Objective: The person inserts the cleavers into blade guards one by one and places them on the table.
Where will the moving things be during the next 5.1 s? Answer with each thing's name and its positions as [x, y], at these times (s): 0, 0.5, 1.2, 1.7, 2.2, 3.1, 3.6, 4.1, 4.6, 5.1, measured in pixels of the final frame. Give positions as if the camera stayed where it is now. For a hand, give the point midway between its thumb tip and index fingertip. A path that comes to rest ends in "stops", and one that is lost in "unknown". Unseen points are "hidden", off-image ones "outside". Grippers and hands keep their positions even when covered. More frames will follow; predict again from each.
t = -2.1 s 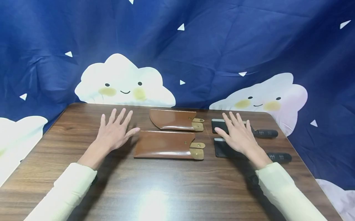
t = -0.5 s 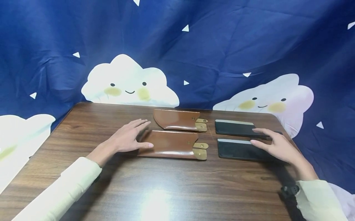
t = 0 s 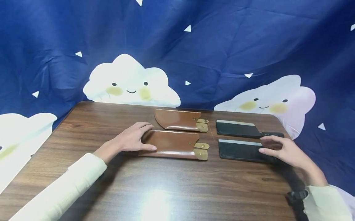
rectangular brown leather blade guard: [172, 145] [172, 145] [172, 145] [172, 145] [172, 143] [172, 140] [171, 138] stops
large black cleaver: [250, 151] [250, 151] [250, 151] [249, 151] [249, 150] [247, 144] [242, 142] [236, 142] [232, 141] [228, 140]
left hand: [159, 137] [162, 138] [166, 141] [168, 144] [168, 142] [168, 138] [167, 137] stops
right hand: [264, 144] [270, 151] [273, 158] [274, 159] [274, 157] [273, 152] [267, 149] [261, 148] [257, 147] [252, 146]

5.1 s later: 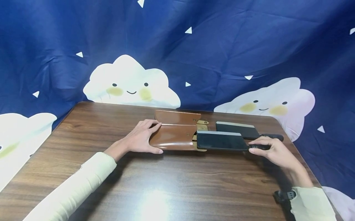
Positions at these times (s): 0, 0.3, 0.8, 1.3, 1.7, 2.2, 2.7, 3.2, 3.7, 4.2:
large black cleaver: [227, 142] [226, 141] [223, 140] [218, 140] [214, 140] [211, 140] [207, 140] [205, 140] stops
right hand: [252, 147] [250, 147] [246, 146] [242, 145] [238, 145] [233, 144] [229, 144] [225, 143] [220, 143] [217, 143]

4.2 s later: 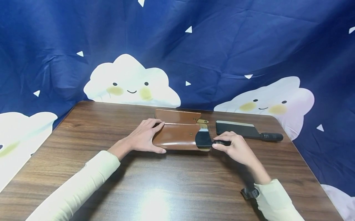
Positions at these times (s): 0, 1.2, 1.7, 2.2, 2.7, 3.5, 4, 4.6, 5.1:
rectangular brown leather blade guard: [174, 137] [176, 135] [178, 135] [179, 136] [178, 137] [178, 146] stops
large black cleaver: [203, 140] [203, 141] [207, 141] [207, 141] [206, 141] [208, 150] [208, 149] [209, 148] [208, 152]
left hand: [169, 136] [172, 135] [174, 135] [175, 135] [174, 137] [175, 144] [175, 145] [174, 139] [174, 130]
right hand: [217, 142] [209, 141] [206, 141] [205, 141] [203, 141] [204, 151] [203, 151] [205, 149] [221, 135]

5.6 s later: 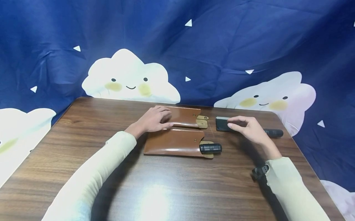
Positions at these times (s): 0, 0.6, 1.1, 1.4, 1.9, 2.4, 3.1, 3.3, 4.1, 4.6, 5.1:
curved brown leather blade guard: [180, 117] [180, 117] [180, 117] [180, 117] [180, 117] [180, 116] [181, 115] [180, 115] [178, 114] [173, 116] [171, 118]
smaller black cleaver: [239, 124] [239, 124] [239, 124] [239, 124] [239, 124] [242, 124] [243, 124] [243, 124] [243, 122] [239, 121] [231, 120]
left hand: [176, 119] [180, 116] [178, 116] [180, 116] [181, 116] [180, 117] [179, 117] [179, 115] [176, 115] [171, 117] [168, 119]
right hand: [232, 122] [240, 120] [249, 119] [256, 121] [264, 125] [264, 130] [265, 130] [264, 130] [265, 128] [263, 127] [255, 126]

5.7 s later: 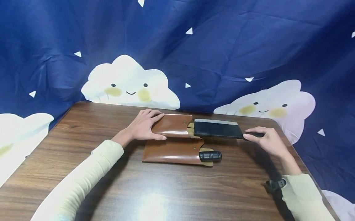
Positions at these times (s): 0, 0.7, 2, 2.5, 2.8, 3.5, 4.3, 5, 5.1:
curved brown leather blade guard: [172, 126] [173, 127] [175, 128] [177, 129] [177, 129] [179, 129] [179, 126] [180, 122] [180, 121]
smaller black cleaver: [225, 130] [218, 130] [206, 131] [204, 131] [203, 132] [202, 131] [200, 128] [200, 124] [200, 123]
left hand: [169, 125] [170, 126] [172, 128] [174, 128] [175, 128] [177, 128] [177, 126] [178, 121] [178, 120]
right hand: [248, 134] [242, 134] [227, 133] [220, 133] [217, 132] [213, 132] [210, 129] [209, 124] [209, 124]

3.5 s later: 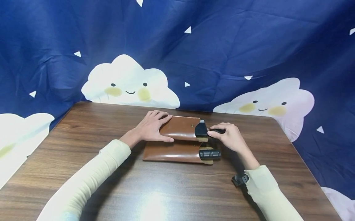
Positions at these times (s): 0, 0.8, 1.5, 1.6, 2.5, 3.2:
curved brown leather blade guard: [179, 128] [179, 125] [180, 121] [180, 120] [179, 122] hidden
smaller black cleaver: [201, 130] [200, 127] [199, 122] [199, 122] [197, 124] [197, 124]
left hand: [176, 127] [177, 125] [178, 120] stops
right hand: [213, 131] [209, 127] [209, 123] [209, 122] [206, 124] [206, 125]

